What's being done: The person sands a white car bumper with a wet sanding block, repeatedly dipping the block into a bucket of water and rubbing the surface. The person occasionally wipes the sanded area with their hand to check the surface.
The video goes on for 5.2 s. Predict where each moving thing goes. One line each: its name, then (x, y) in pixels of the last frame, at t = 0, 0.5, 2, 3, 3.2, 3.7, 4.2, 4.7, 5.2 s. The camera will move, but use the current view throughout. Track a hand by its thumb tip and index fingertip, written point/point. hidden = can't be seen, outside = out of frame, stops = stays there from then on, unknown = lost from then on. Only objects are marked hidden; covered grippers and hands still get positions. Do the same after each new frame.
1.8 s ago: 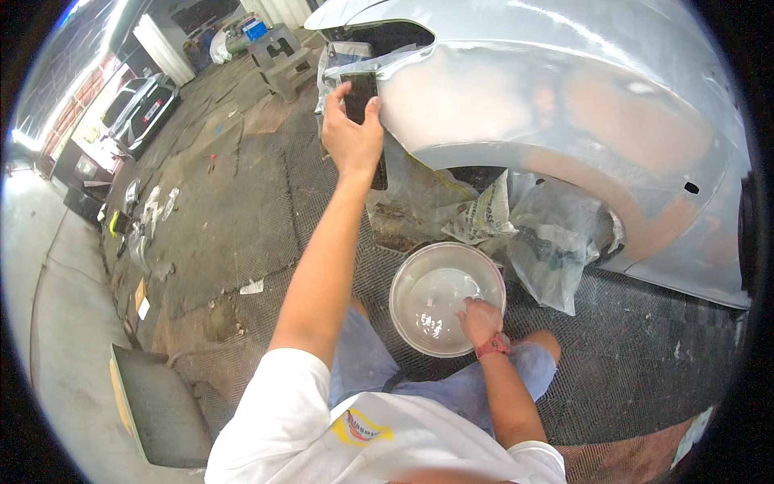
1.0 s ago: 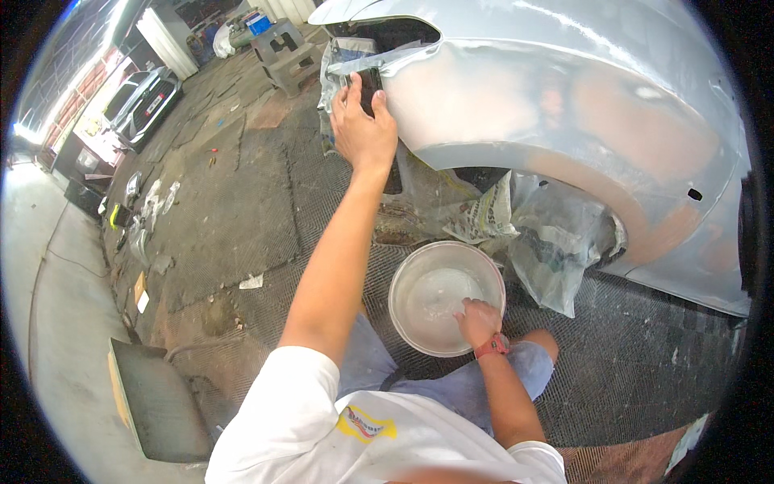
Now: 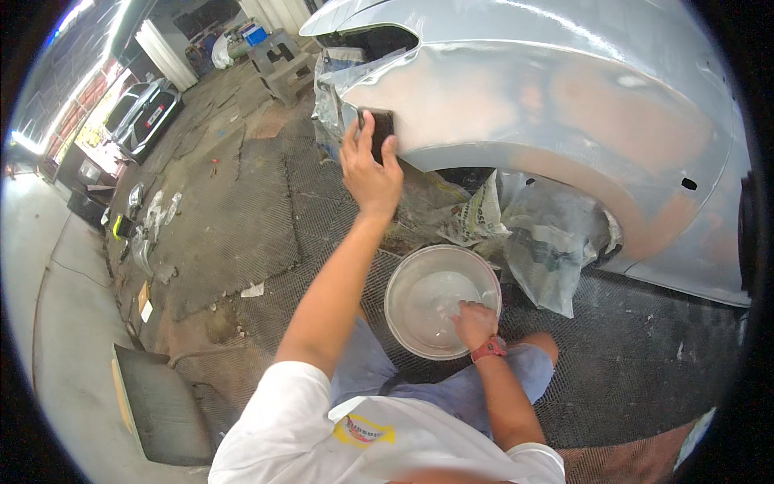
black sanding block: (380, 139) (387, 129) (452, 104) (461, 120) (437, 132) (421, 119) (409, 79) (400, 198) (421, 295)
left hand: (389, 130)/(363, 101) (394, 148)/(388, 121) (447, 136)/(477, 118) (459, 141)/(502, 131) (441, 147)/(483, 142) (427, 131)/(458, 116) (416, 96)/(439, 69) (405, 215)/(386, 178) (430, 298)/(419, 260)

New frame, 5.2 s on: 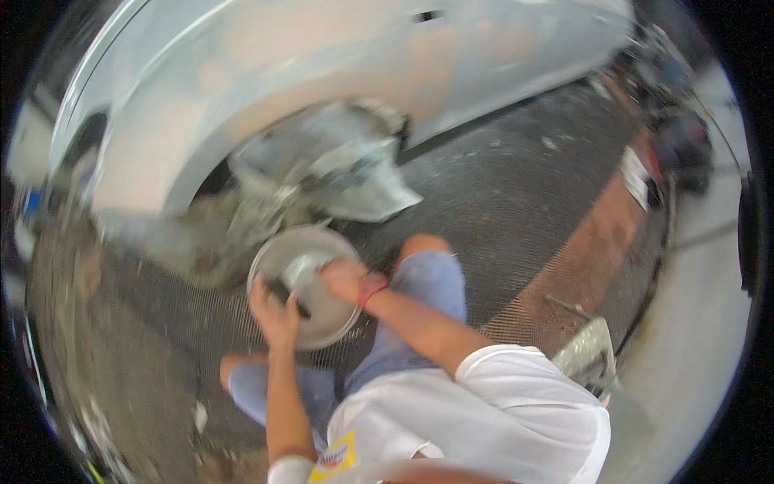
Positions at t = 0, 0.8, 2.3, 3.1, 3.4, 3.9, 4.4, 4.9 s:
black sanding block: (285, 299) (279, 281) (288, 279) (293, 291) (314, 284) (313, 282) (312, 281) (160, 114)
left hand: (294, 294)/(258, 275) (297, 289)/(265, 270) (304, 293)/(275, 267) (303, 292)/(272, 287) (303, 289)/(274, 279) (297, 288)/(271, 280) (289, 285)/(267, 277) (286, 281)/(277, 278)
right hand: (325, 278)/(322, 273) (315, 256)/(311, 261) (158, 204)/(119, 163) (313, 270)/(300, 278) (322, 255)/(311, 264) (311, 270)/(306, 279) (297, 262)/(300, 271) (185, 129)/(136, 139)

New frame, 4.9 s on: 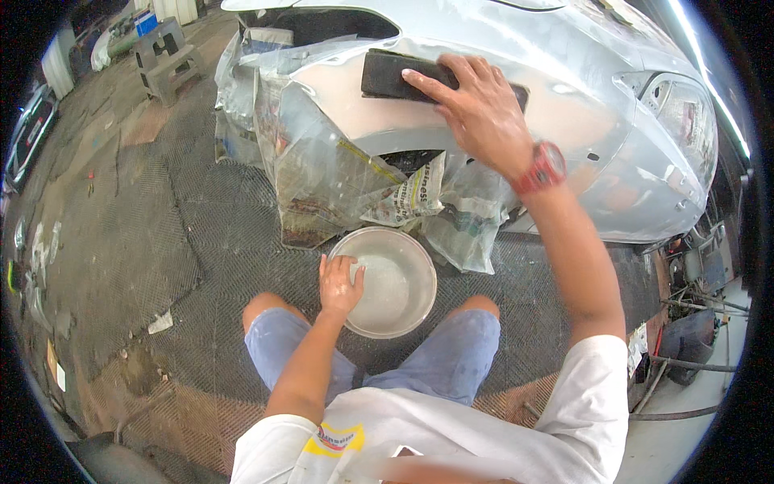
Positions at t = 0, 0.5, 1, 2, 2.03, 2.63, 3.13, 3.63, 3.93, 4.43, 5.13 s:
black sanding block: (443, 82) (468, 93) (476, 91) (493, 82) (481, 74) (363, 68) (430, 209) (440, 265) (433, 268) (438, 268) (464, 281)
left hand: (361, 269)/(354, 261) (361, 270)/(355, 265) (361, 270)/(358, 267) (364, 275)/(361, 272) (364, 275)/(361, 272) (364, 273)/(361, 270) (359, 270)/(355, 267) (358, 269)/(353, 268) (363, 273)/(355, 273) (377, 291)/(367, 289) (400, 287)/(395, 278)
right hand: (445, 108)/(411, 77) (461, 110)/(440, 90) (467, 105)/(444, 84) (475, 92)/(452, 69) (466, 87)/(441, 65) (364, 91)/(329, 81) (420, 222)/(437, 200) (457, 252)/(451, 250) (452, 250)/(440, 249) (456, 248)/(440, 250) (472, 263)/(469, 264)

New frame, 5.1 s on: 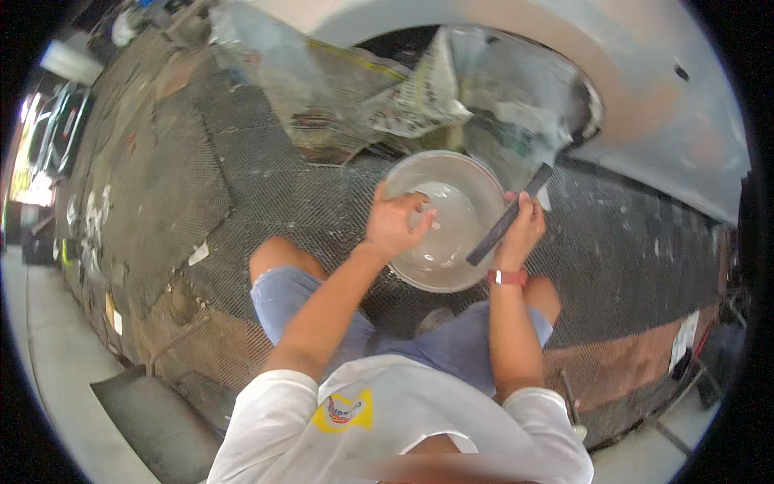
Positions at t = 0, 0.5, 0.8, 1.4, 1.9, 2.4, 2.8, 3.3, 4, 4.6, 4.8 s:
black sanding block: (510, 214) (468, 231) (468, 255) (480, 224) (425, 215) (454, 212) (454, 205) (456, 197) stops
left hand: (428, 214)/(423, 202) (431, 201)/(433, 189) (438, 208)/(438, 193) (431, 223)/(454, 196) (433, 229)/(435, 195) (428, 237)/(422, 204) (422, 265)/(411, 260) (431, 207)/(428, 209) outside (299, 33)/outside (387, 2)/outside
right hand: (521, 193)/(521, 193) (441, 205)/(456, 184) (443, 232)/(454, 211) (470, 218)/(484, 212) (438, 236)/(455, 219) (447, 236)/(465, 210) (449, 230)/(468, 209) (453, 223)/(471, 201) stops

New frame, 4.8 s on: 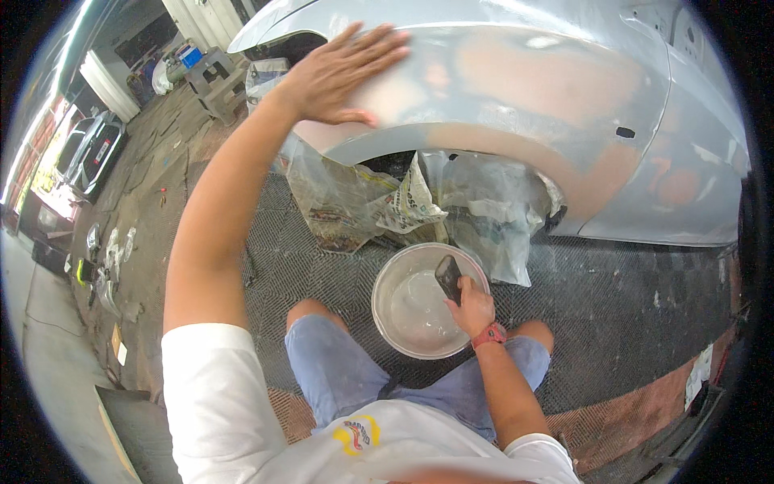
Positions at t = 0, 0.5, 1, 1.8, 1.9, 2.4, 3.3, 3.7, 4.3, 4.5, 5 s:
black sanding block: (450, 278) (455, 280) (454, 280) (453, 280) (452, 280) (454, 278) (455, 280) (450, 280) (425, 296) (435, 291) (470, 275)
left hand: (377, 133)/(407, 50) (360, 130)/(368, 58) (364, 137)/(336, 68) (346, 101)/(346, 47) (341, 105)/(342, 51) (331, 104)/(338, 53) (338, 97)/(337, 48) (396, 258)/(393, 233) (407, 295)/(411, 283) (412, 296)/(413, 285) (406, 288)/(408, 268)
right hand: (447, 302)/(461, 284) (452, 304)/(465, 285) (451, 304)/(464, 285) (450, 303)/(464, 286) (449, 304)/(464, 286) (451, 302)/(465, 283) (452, 303)/(465, 284) (448, 303)/(463, 284) (432, 306)/(434, 282) (423, 303)/(430, 289) (455, 289)/(450, 279)

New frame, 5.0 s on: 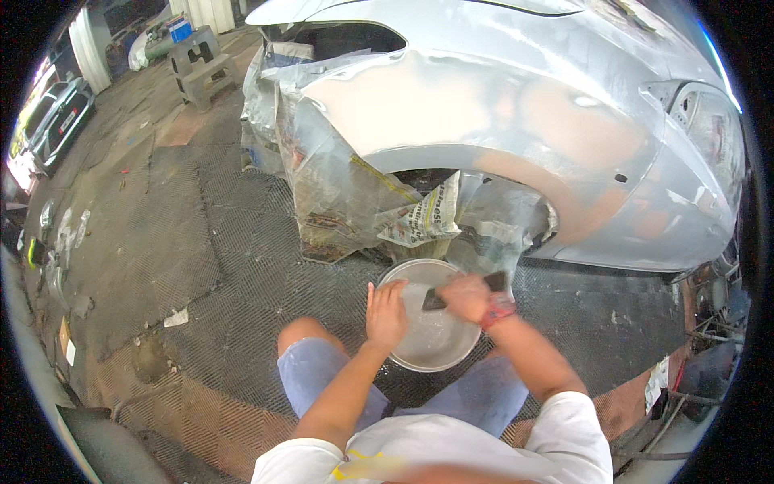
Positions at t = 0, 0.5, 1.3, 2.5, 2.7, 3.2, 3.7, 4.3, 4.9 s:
black sanding block: (466, 290) (485, 97) (502, 113) (470, 60) (520, 103) (501, 114) (477, 165) (430, 303) (417, 294)
left hand: (402, 302)/(405, 282) (400, 304)/(406, 294) (405, 305)/(408, 298) (406, 306)/(409, 300) (408, 306)/(410, 300) (407, 307)/(410, 301) (405, 307)/(404, 302) (431, 319)/(417, 305) (422, 312)/(405, 300)
right hand: (451, 303)/(445, 294) (476, 115)/(443, 88) (480, 122)/(454, 101) (465, 83)/(437, 65) (503, 113)/(477, 95) (490, 128)/(446, 109) (469, 186)/(433, 162) (436, 293)/(444, 294) (429, 275)/(414, 279)

